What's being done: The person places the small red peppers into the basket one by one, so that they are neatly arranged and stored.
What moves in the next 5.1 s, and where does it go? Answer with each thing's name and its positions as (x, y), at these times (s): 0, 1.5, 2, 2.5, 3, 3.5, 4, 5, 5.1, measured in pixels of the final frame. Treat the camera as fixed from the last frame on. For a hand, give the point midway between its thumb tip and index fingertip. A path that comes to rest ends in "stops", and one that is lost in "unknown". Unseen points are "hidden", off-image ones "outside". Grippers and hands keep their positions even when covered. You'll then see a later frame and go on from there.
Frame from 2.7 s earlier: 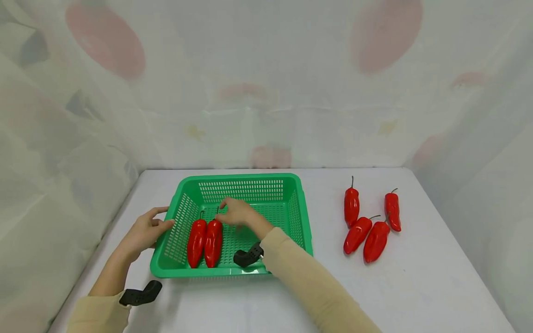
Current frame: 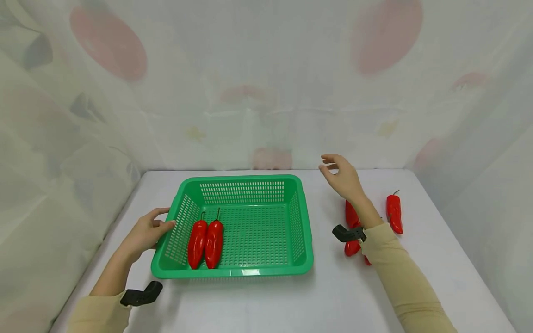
red pepper: (351, 212) (351, 212) (352, 208) (351, 209) (351, 205) (349, 199) (346, 192) (335, 184) (333, 184)

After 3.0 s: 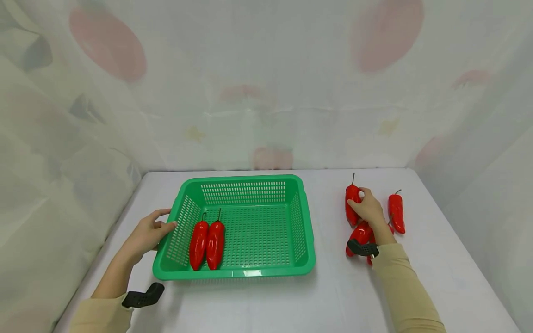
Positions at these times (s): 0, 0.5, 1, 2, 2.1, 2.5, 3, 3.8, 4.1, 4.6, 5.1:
red pepper: (352, 204) (351, 199) (348, 192) (336, 184) (334, 183) (327, 180) (317, 178) (302, 180) (296, 180) (285, 183) (274, 188)
right hand: (350, 196) (350, 189) (347, 182) (336, 174) (334, 173) (325, 170) (316, 167) (299, 167) (293, 167) (280, 171) (268, 176)

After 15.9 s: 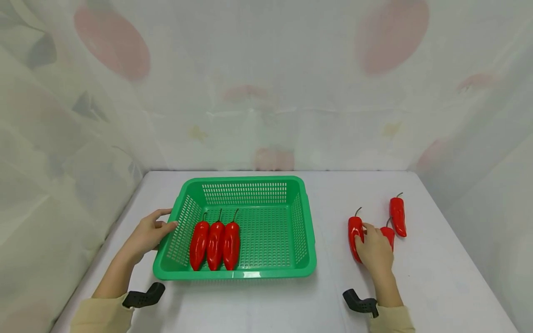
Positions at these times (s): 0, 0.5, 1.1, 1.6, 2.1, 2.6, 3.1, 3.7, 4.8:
red pepper: (356, 239) (348, 234) (348, 233) (348, 231) (348, 231) (347, 225) (348, 219) (352, 205) (337, 189)
right hand: (355, 233) (347, 227) (345, 224) (342, 225) (342, 224) (341, 217) (342, 210) (348, 195) (334, 177)

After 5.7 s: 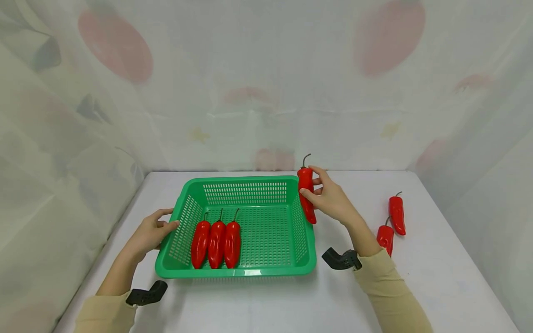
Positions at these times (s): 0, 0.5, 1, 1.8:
red pepper: (306, 194) (292, 196) (278, 200) (262, 209)
right hand: (299, 180) (284, 182) (270, 184) (254, 195)

